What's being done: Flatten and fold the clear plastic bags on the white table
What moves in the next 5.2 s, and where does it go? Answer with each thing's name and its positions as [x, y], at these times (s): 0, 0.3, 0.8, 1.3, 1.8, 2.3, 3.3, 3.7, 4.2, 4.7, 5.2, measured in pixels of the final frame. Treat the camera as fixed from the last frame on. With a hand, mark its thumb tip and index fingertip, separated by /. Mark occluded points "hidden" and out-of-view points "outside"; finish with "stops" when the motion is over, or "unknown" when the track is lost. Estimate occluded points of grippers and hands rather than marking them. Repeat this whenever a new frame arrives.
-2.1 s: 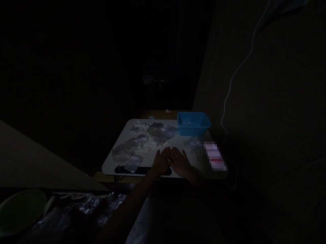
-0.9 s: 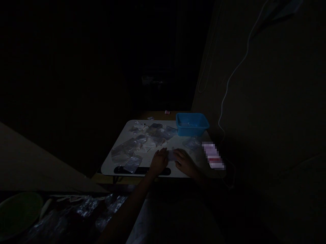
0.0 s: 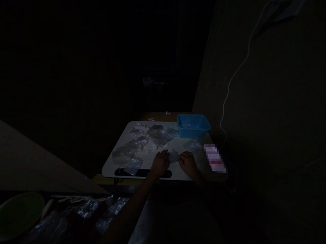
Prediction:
right hand: [181, 158]/[178, 160] [179, 157]/[177, 156] [179, 159]/[176, 153] [176, 160]/[173, 153] [174, 160]/[172, 151] [172, 162]/[171, 153] [173, 161]/[172, 152] stops

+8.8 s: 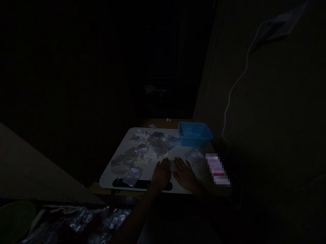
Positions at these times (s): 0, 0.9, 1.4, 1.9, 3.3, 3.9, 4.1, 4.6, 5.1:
small folded clear plastic bag: [173, 165] [173, 165] [172, 165] [173, 166] [171, 165] [171, 172] [171, 173] [171, 173] [173, 168]
left hand: [168, 170]/[170, 161] [168, 170]/[170, 160] [168, 172]/[171, 160] [168, 171]/[171, 164] [170, 167]/[170, 165] [165, 165]/[166, 167] [166, 165]/[165, 168] [169, 167]/[167, 170] [170, 161]/[168, 164]
right hand: [173, 172]/[172, 161] [174, 174]/[174, 159] [176, 172]/[174, 159] [179, 173]/[174, 167] [175, 166]/[173, 165] [174, 165]/[173, 167] [175, 164]/[174, 167] [177, 165]/[176, 169] [177, 164]/[178, 167]

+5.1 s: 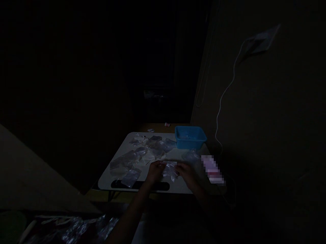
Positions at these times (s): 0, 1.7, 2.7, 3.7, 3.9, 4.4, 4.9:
small folded clear plastic bag: [171, 170] [185, 134] hidden hidden hidden hidden hidden
large clear plastic bag: [155, 152] [158, 148] [159, 158] [169, 166] [169, 167] [172, 166] [162, 170]
left hand: [167, 162]/[166, 166] [156, 148]/[158, 146] [159, 165]/[161, 163] [164, 172]/[164, 173] [168, 176]/[169, 176] [162, 187]/[165, 186] [142, 173]/[145, 172]
right hand: [175, 165]/[175, 169] [186, 125]/[185, 124] [164, 160]/[159, 157] [182, 168]/[177, 164] [176, 169]/[174, 168] [187, 160]/[186, 163] [184, 174]/[186, 181]

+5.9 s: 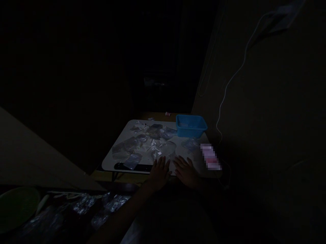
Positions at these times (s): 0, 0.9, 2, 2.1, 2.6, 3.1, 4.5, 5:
left hand: [171, 172]/[170, 161] [174, 184]/[176, 170] [160, 161]/[159, 153] [156, 158]/[155, 150] [166, 166]/[164, 155] [169, 167]/[165, 157] [162, 156]/[162, 147] [176, 179]/[181, 173]
right hand: [176, 170]/[172, 162] [179, 164]/[176, 158] [170, 166]/[167, 157] [170, 166]/[167, 157] [170, 165]/[167, 157] [169, 152]/[167, 146] [189, 158]/[184, 149] [186, 157]/[185, 159]

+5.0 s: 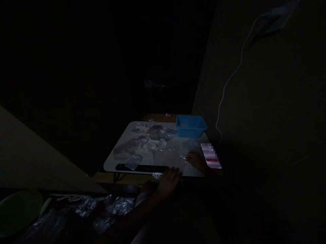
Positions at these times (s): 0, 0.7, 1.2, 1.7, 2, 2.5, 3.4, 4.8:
left hand: [177, 179]/[182, 173] [180, 183]/[184, 175] [182, 187]/[185, 189] [174, 165]/[177, 159] [175, 163]/[176, 157] [175, 163]/[176, 155] [175, 157]/[176, 151] [163, 162]/[164, 154]
right hand: [188, 157]/[186, 159] [187, 156]/[184, 153] [179, 151]/[177, 148] [176, 149]/[174, 154] [182, 151]/[178, 150] [180, 156]/[182, 148] [183, 161]/[182, 148] [177, 166]/[173, 157]

